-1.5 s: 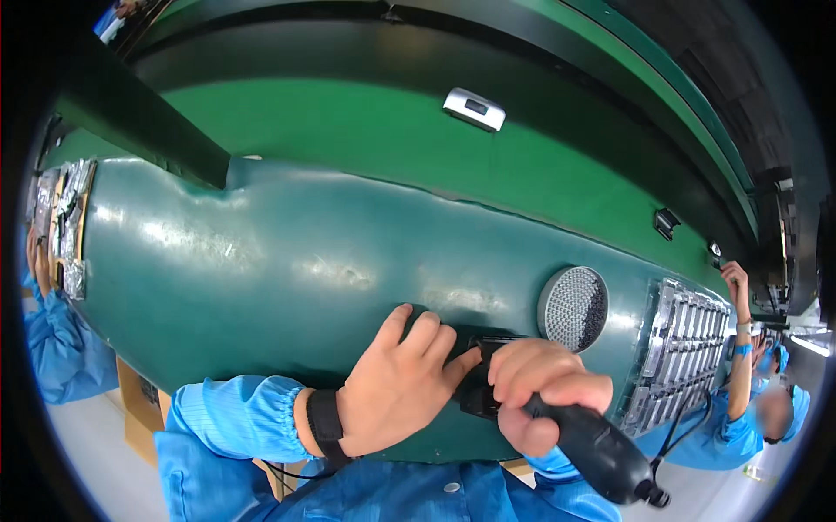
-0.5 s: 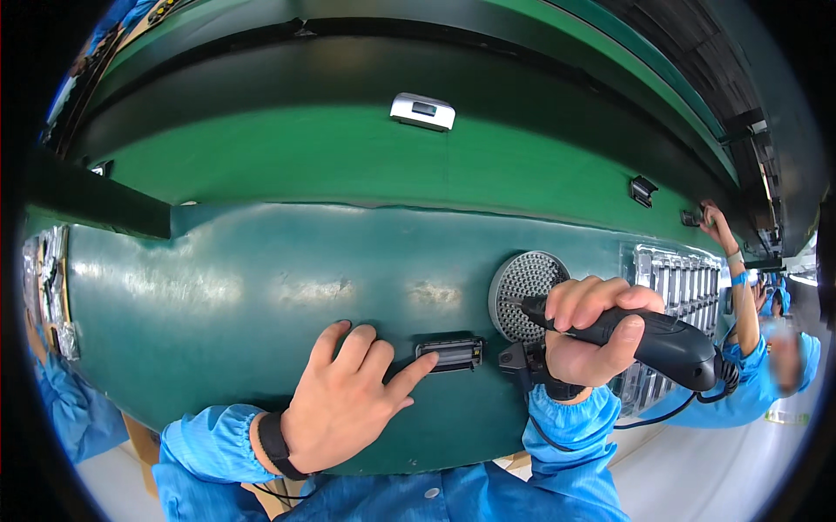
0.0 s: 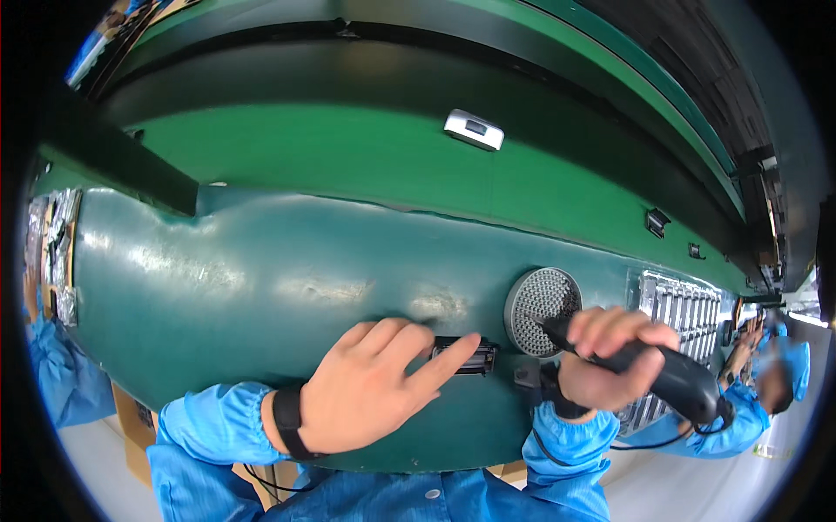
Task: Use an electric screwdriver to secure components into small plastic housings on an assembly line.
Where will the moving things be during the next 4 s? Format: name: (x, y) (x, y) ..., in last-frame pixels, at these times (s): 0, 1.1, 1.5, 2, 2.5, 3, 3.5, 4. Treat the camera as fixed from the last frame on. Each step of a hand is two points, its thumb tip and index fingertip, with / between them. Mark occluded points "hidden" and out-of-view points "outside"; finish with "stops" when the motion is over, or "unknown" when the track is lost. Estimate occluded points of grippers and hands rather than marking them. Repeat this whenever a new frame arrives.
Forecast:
black electric screwdriver: (647, 367) (526, 442) (485, 452) (450, 466) (596, 355) (578, 322) (576, 309) (516, 391)
small black plastic housing: (462, 356) (440, 357) (428, 356) (415, 353) (386, 350) (392, 342) (397, 331) (397, 328)
left hand: (422, 394)/(466, 346) (400, 376)/(415, 343) (386, 374)/(402, 346) (374, 369)/(388, 340) (355, 376)/(367, 339) (359, 365)/(369, 326) (364, 353)/(372, 316) (361, 353)/(371, 317)
right hand: (661, 365)/(649, 333) (500, 477)/(508, 405) (441, 474)/(463, 400) (362, 452)/(397, 403) (628, 371)/(605, 325) (594, 332)/(575, 290) (577, 309)/(571, 273) (503, 423)/(514, 355)

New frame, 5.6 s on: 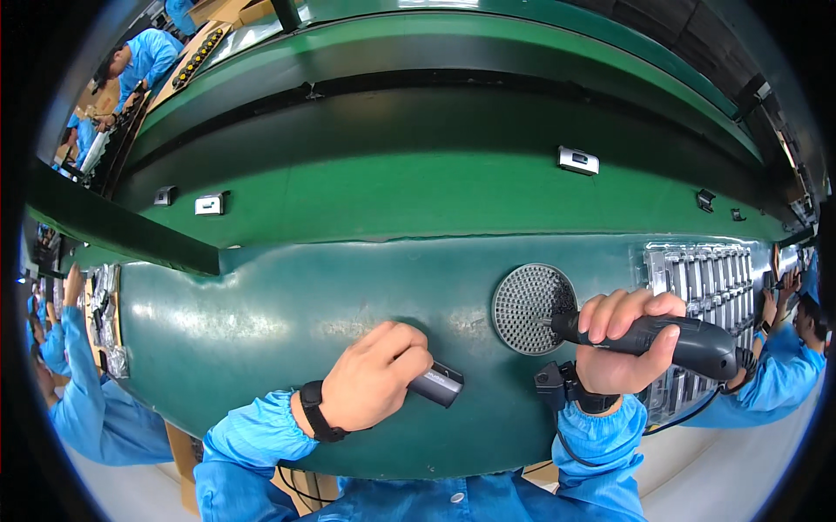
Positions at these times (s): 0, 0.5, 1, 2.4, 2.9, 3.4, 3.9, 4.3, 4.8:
black electric screwdriver: (656, 337) (658, 331) (656, 329) (627, 340) (605, 390) (593, 389) (589, 388) (580, 398) (589, 384)
small black plastic housing: (434, 381) (431, 367) (452, 195) stops
small black and silver plastic housing: (210, 204) (210, 204) (210, 204) (457, 355) stops
left hand: (398, 373)/(420, 363) (417, 359)/(427, 343) (310, 177)/(295, 148) (447, 356)/(444, 342) (453, 353)/(449, 341) (452, 353)/(443, 345) (453, 353)/(445, 343) (451, 353)/(440, 347) (453, 359)/(458, 339)
right hand: (681, 336)/(655, 301) (671, 331)/(654, 295) (662, 314)/(647, 292) (631, 352)/(605, 309) (563, 405)/(580, 350) (591, 418)/(578, 361) (592, 411)/(580, 353) (570, 426)/(567, 363) (612, 411)/(593, 358)

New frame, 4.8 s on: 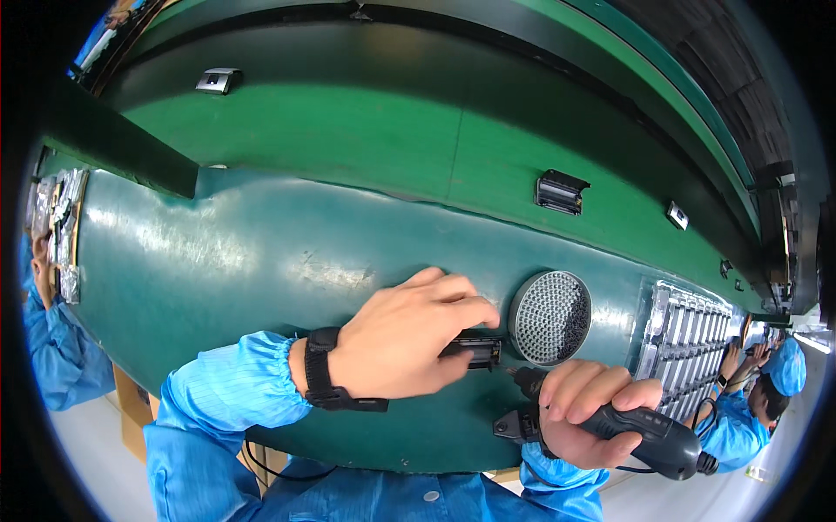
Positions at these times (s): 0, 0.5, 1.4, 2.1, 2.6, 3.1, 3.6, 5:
black electric screwdriver: (619, 423) (630, 414) (630, 416) (616, 434) (601, 432) (598, 440) (645, 385) (629, 379)
left hand: (465, 356)/(476, 336) (474, 394)/(479, 377) (474, 390)/(473, 382) (470, 380)/(479, 365) (458, 372)/(468, 359) (435, 393)/(478, 359) (431, 385)/(471, 335) (427, 368)/(471, 334)
right hand: (636, 453)/(626, 398) (664, 437)/(638, 394) (663, 441)/(636, 397) (619, 471)/(617, 406) (597, 461)/(598, 395) (546, 444)/(573, 397) (664, 403)/(658, 356) (634, 401)/(639, 351)

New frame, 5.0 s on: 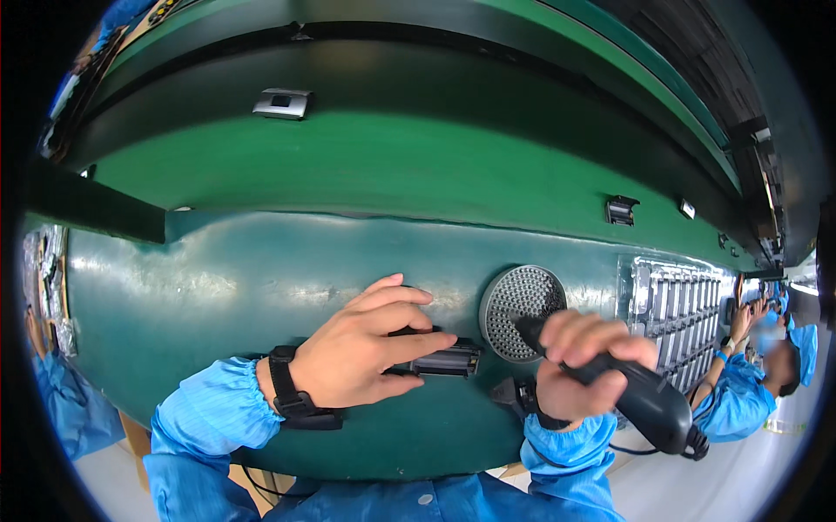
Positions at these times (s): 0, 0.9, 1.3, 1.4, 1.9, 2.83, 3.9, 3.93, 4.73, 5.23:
black electric screwdriver: (614, 378) (525, 422) (522, 421) (520, 423) (518, 426) (463, 481) (585, 376) (585, 376) (543, 474) (536, 440)
small black and silver plastic housing: (444, 358) (435, 361) (432, 362) (430, 363) (427, 364) (408, 365) stops
left hand: (412, 383)/(449, 346) (408, 390)/(441, 345) (408, 387)/(439, 344) (407, 388)/(437, 344) (404, 387)/(433, 344) (392, 385)/(417, 343) (382, 399)/(407, 353) stops
right hand: (621, 402)/(623, 348) (544, 476)/(545, 410) (544, 466)/(541, 403) (541, 465)/(538, 402) (542, 463)/(541, 395) (391, 460)/(431, 422) (605, 393)/(596, 345) (607, 392)/(597, 344) outside/(581, 484) (533, 479)/(547, 429)

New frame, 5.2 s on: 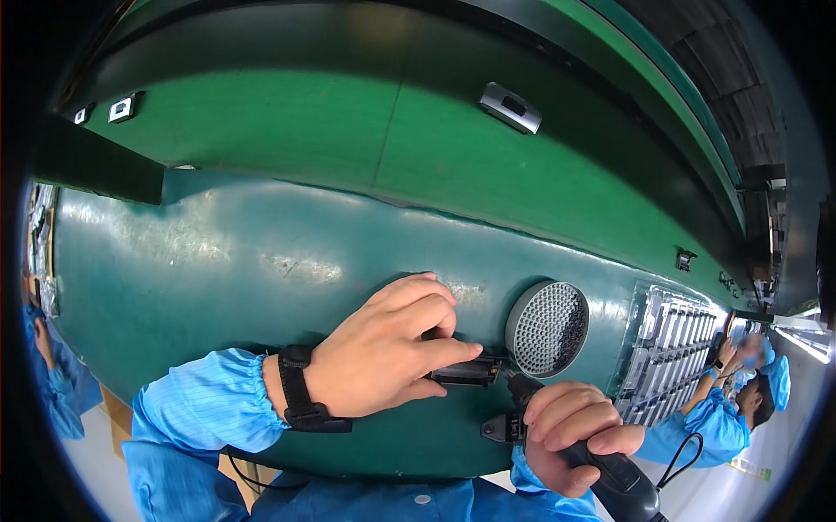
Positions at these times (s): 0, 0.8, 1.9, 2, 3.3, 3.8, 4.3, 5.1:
black electric screwdriver: (590, 452) (642, 428) (641, 396) (642, 396) (562, 468) (540, 493) (658, 429) (614, 427)
right hand: (584, 486)/(600, 442) (659, 454)/(660, 412) (655, 404)/(652, 366) (655, 403)/(652, 365) (551, 479)/(564, 419) (474, 472)/(520, 439) (681, 435)/(674, 401) (627, 435)/(609, 405)

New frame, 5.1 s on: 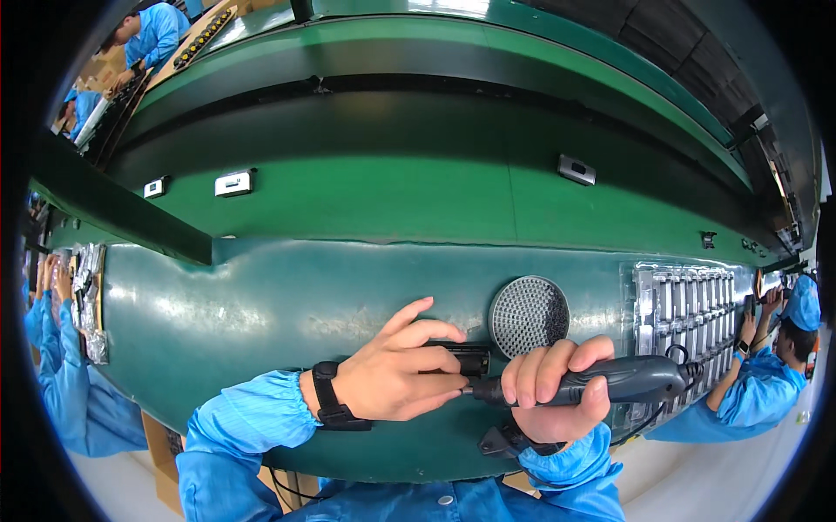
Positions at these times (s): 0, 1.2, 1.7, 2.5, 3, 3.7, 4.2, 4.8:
black electric screwdriver: (594, 382) (596, 379) (598, 379) (606, 375) (628, 353) (612, 346) (604, 434) (525, 480)
small black and silver plastic housing: (460, 360) (462, 361) (462, 361) (465, 360) (435, 192) stops
small black and silver plastic housing: (235, 183) (235, 183) (235, 183) (235, 183) (235, 183) (367, 205) (432, 390) (435, 398)
left hand: (452, 394)/(458, 387) (452, 398)/(450, 391) (454, 397)/(449, 393) (446, 389)/(466, 344) (395, 211)/(382, 136) (369, 226)/(365, 208) (427, 469)/(441, 417) (428, 457)/(449, 429)
right hand: (609, 387)/(584, 363) (629, 378)/(600, 357) (630, 376)/(599, 356) (631, 374)/(604, 350) (639, 342)/(619, 328) (639, 328)/(616, 323) (654, 474)/(602, 411) outside/(507, 464)

